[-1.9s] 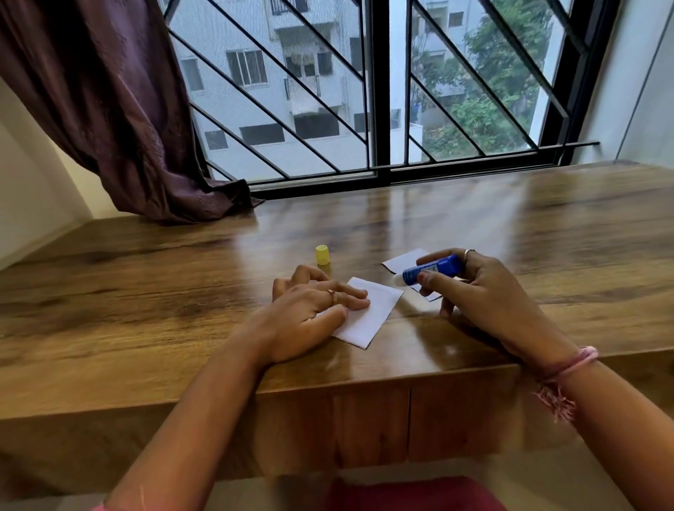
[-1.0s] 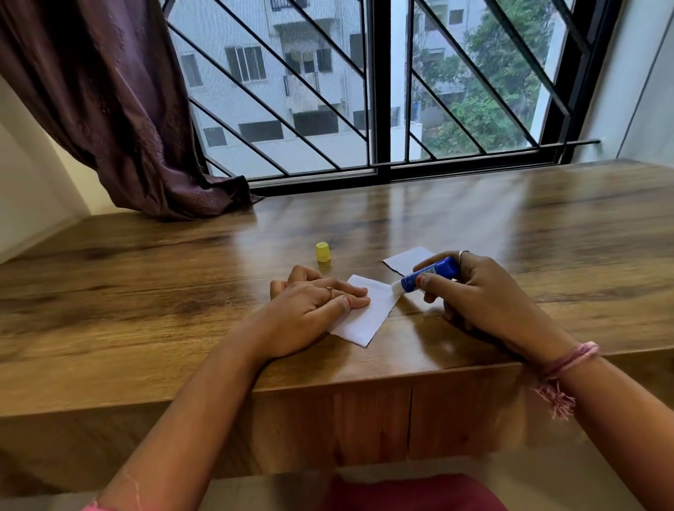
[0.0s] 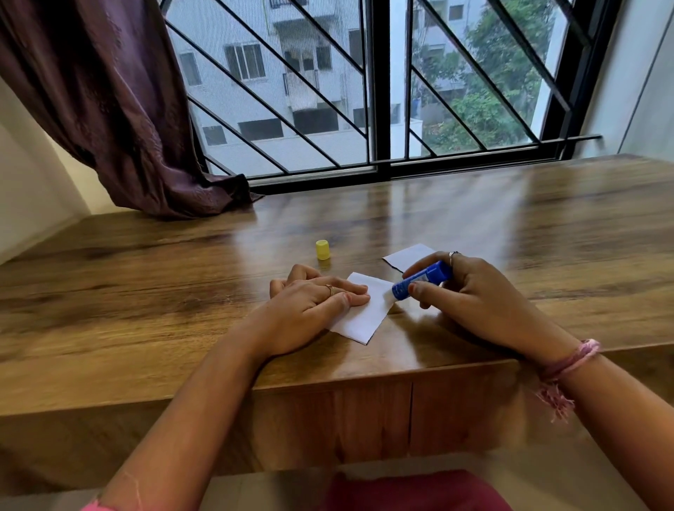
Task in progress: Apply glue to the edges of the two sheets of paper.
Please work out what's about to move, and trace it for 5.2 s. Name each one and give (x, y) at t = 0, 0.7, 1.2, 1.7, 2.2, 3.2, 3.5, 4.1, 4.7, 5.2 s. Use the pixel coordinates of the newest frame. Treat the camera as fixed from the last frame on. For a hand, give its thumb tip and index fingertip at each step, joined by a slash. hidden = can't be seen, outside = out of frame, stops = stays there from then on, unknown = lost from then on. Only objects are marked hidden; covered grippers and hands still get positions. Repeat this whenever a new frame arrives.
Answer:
blue glue stick: (420, 281) (414, 287) (409, 296) (404, 304) (402, 306) (406, 300) (411, 290) (426, 262) (426, 256) (405, 248)
left hand: (351, 291)/(378, 300) (351, 291)/(378, 304) (351, 290)/(378, 301) (355, 290)/(380, 302) (351, 291)/(380, 299) (350, 292)/(376, 298) (349, 291)/(376, 301) (340, 277)/(371, 282) (343, 286)/(376, 302) (341, 286)/(373, 289)
right hand: (411, 285)/(405, 282) (405, 292)/(399, 285) (398, 303)/(391, 293) (397, 312)/(386, 301) (396, 314)/(383, 302) (397, 308)/(387, 298) (406, 297)/(394, 285) (423, 271)/(427, 256) (421, 266)/(430, 253) (407, 260)/(415, 246)

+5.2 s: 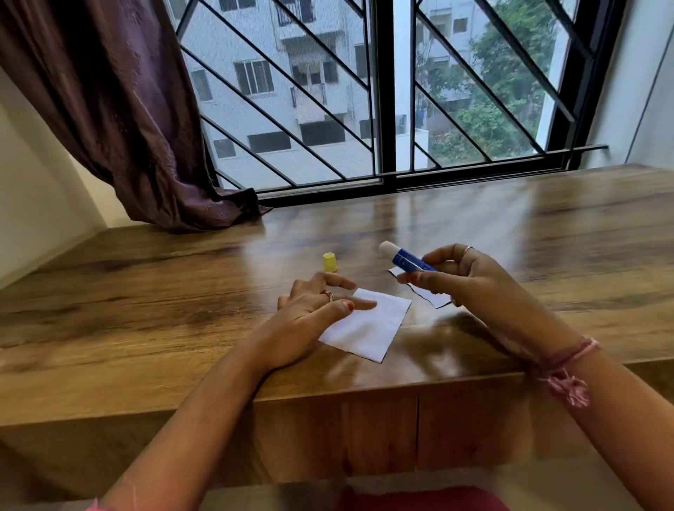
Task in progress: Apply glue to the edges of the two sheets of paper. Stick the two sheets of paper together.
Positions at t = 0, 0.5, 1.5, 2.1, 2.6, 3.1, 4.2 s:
blue glue stick: (409, 262) (369, 226) (350, 242) stops
white paper sheet: (366, 323) (366, 325) (366, 325) (366, 325) (366, 325) (369, 324) (428, 320)
white paper sheet: (428, 290) (428, 290) (428, 290) (428, 290) (430, 275) (443, 280) (490, 247)
left hand: (348, 298)/(379, 301) (319, 282)/(325, 267) (320, 274)/(328, 278) (317, 272)/(327, 274) (333, 283)/(351, 284) (348, 306)/(375, 315) (442, 313)/(440, 307)
right hand: (411, 274)/(420, 259) (367, 236)/(365, 228) (349, 257)/(350, 239) (424, 254)/(421, 233) (428, 280)/(451, 249) (439, 294)/(452, 259) (487, 255)/(480, 248)

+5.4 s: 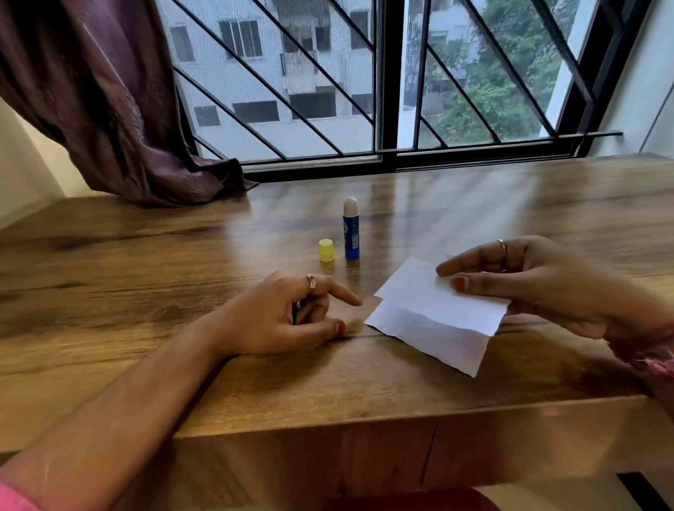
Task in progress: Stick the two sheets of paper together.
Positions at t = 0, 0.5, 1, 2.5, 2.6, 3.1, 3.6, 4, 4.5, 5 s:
white paper sheet: (440, 298) (421, 303) (422, 315) (420, 317) (420, 318) (421, 319) (423, 320) (424, 320) (426, 321) (429, 322)
left hand: (344, 322)/(361, 298) (342, 325)/(360, 307) (343, 326)/(365, 311) (344, 327)/(368, 304) (346, 328)/(371, 304) (348, 330)/(375, 306) (349, 330)/(374, 304) (349, 330)/(378, 305) (352, 334)/(380, 315) (353, 335)/(379, 317)
right hand: (467, 287)/(438, 274) (458, 291)/(431, 278) (452, 298)/(426, 284) (445, 300)/(421, 285) (444, 298)/(420, 284) (447, 302)/(422, 286) (446, 302)/(420, 285) (446, 300)/(420, 283) (447, 302)/(421, 287) (462, 301)/(433, 276)

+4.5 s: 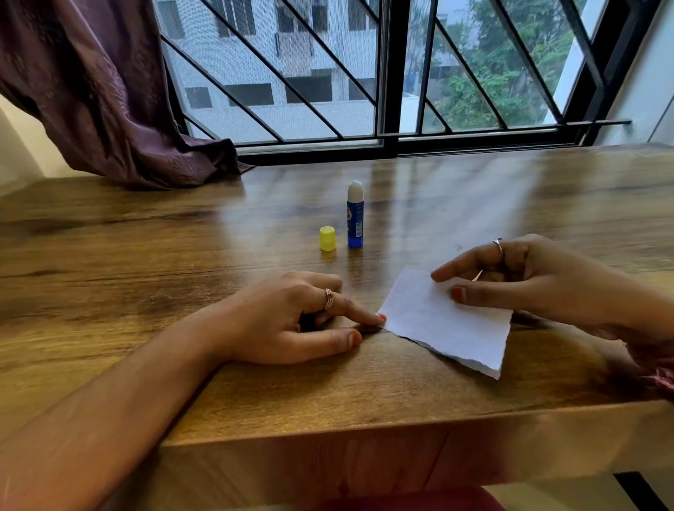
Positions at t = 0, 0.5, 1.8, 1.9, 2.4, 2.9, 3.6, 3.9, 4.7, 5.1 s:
white paper sheet: (447, 319) (447, 319) (448, 322) (448, 322) (447, 324) (445, 325) (445, 325) (445, 325) (445, 325) (434, 334)
left hand: (360, 330)/(389, 310) (361, 331)/(388, 312) (360, 332)/(389, 311) (360, 331)/(388, 312) (361, 330)/(390, 312) (364, 330)/(392, 310) (353, 324)/(389, 313) (354, 322)/(390, 312) (354, 326)/(390, 312) (353, 300)/(377, 291)
right hand: (464, 297)/(434, 280) (481, 296)/(448, 268) (484, 315)/(458, 281) (486, 314)/(459, 281) (484, 318)/(462, 289) (484, 300)/(462, 280) (427, 315)/(393, 324) (466, 334)/(420, 341) (557, 334)/(521, 310) (506, 343)/(468, 307)

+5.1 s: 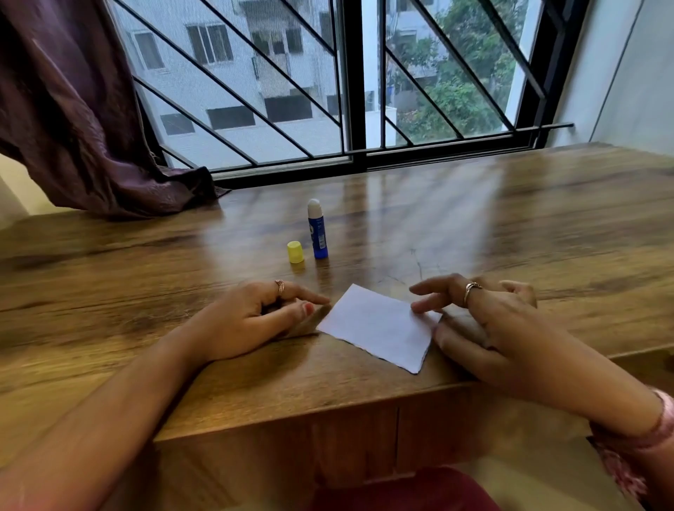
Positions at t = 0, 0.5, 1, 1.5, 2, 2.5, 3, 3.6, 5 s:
white paper sheet: (380, 327) (375, 325) (375, 324) (381, 320) (406, 315) (413, 319) (411, 319) (411, 319) (388, 301)
left hand: (310, 304)/(334, 294) (362, 393)/(396, 351) (372, 408)/(406, 360) (372, 400)/(405, 357) (345, 334)/(365, 325) (352, 377)/(396, 338) (362, 385)/(401, 348) (358, 384)/(398, 351) (410, 374)/(424, 318)
right hand: (434, 327)/(405, 300) (445, 355)/(400, 338) (430, 377)/(381, 359) (460, 341)/(413, 320) (441, 369)/(391, 350) (470, 384)/(392, 342) (437, 378)/(374, 339) (503, 326)/(442, 307) (455, 336)/(409, 319)

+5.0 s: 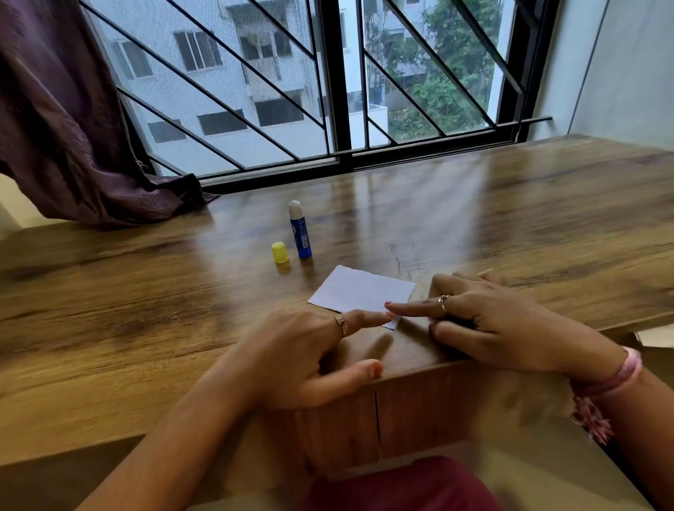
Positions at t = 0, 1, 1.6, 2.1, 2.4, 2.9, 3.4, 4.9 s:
white paper sheet: (362, 294) (361, 297) (370, 289) (387, 273) (387, 282) (385, 289) stops
left hand: (381, 360)/(396, 308) (393, 370)/(399, 320) (367, 305)/(363, 309) (359, 318)/(375, 295) (371, 333)/(384, 280) (377, 341)/(389, 307) (378, 342)/(387, 311) (374, 343)/(373, 308)
right hand: (425, 323)/(382, 310) (437, 282)/(399, 283) (425, 301)/(396, 287) (420, 307)/(381, 283) (419, 325)/(371, 304) (422, 303)/(389, 291) (416, 304)/(371, 284) (390, 284)/(359, 258)

